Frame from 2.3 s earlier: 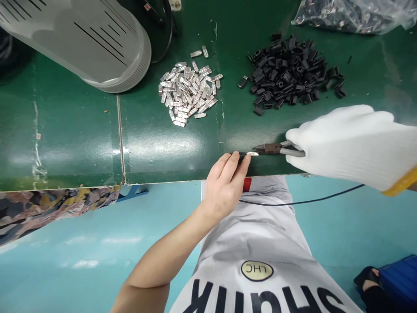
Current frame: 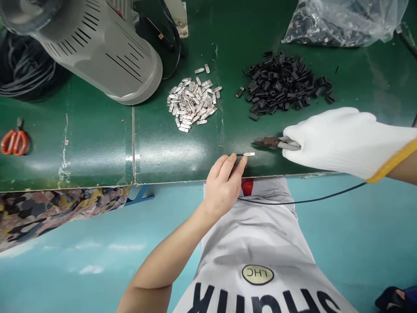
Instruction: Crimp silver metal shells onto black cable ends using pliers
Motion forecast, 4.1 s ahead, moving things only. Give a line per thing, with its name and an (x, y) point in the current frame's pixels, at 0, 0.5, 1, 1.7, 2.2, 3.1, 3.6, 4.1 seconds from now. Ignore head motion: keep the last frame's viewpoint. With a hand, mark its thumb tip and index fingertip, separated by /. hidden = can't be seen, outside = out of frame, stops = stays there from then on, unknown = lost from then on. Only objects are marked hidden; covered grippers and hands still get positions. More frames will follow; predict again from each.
green-handled pliers: (279, 143) (284, 133) (274, 149) (262, 165) (283, 173) (269, 195) (305, 190) (294, 200)
black cable: (349, 190) (355, 189) outside outside outside outside outside outside
silver metal shell: (250, 154) (247, 152) (245, 176) (245, 192) (259, 192) (261, 203) (259, 206) (264, 211)
left hand: (234, 170)/(248, 158) (237, 155)/(241, 157) (247, 190)/(242, 176) (249, 205)/(243, 193) (264, 204)/(259, 191) (260, 216)/(253, 208) (260, 211)/(259, 208) (260, 214)/(262, 213)
right hand: (284, 145)/(303, 145) (281, 144)/(301, 143) (257, 171)/(262, 175) (243, 183)/(253, 197) (270, 191)/(270, 181) (256, 206)/(258, 219) (297, 197)/(302, 188) (325, 202)/(329, 191)

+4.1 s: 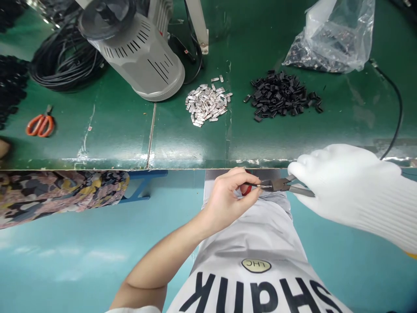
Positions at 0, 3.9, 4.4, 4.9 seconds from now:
green-handled pliers: (288, 185) hidden hidden (294, 151)
black cable: (388, 151) (386, 154) (385, 156) outside
silver metal shell: (263, 186) (259, 188) (259, 188) (235, 141)
left hand: (260, 189)/(262, 188) (258, 191)/(253, 190) (258, 192)/(254, 188) (243, 149)/(235, 153)

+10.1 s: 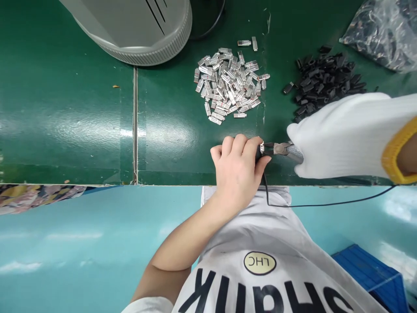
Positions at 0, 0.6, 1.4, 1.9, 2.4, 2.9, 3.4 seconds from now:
green-handled pliers: hidden hidden hidden (315, 147) (315, 149) (325, 150) (328, 150)
black cable: (365, 198) (363, 197) (402, 212) outside outside outside (392, 223)

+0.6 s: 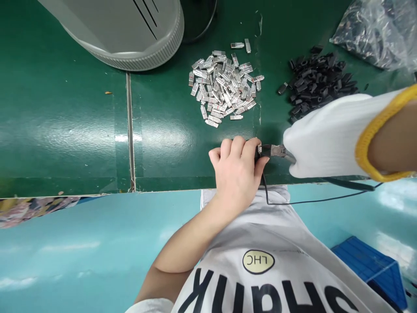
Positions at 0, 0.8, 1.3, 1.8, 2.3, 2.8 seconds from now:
green-handled pliers: hidden hidden (310, 145) (310, 147) (320, 148) (323, 148)
black cable: (358, 193) (395, 205) (413, 214) outside (415, 212) (386, 215)

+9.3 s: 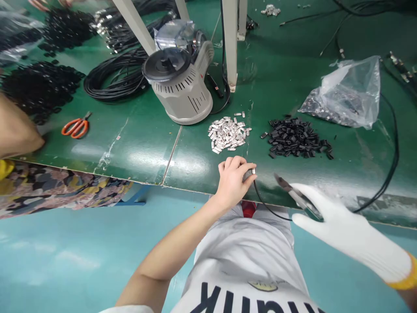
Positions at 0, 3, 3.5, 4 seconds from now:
black cable: (368, 203) (310, 209) (323, 215) (350, 214)

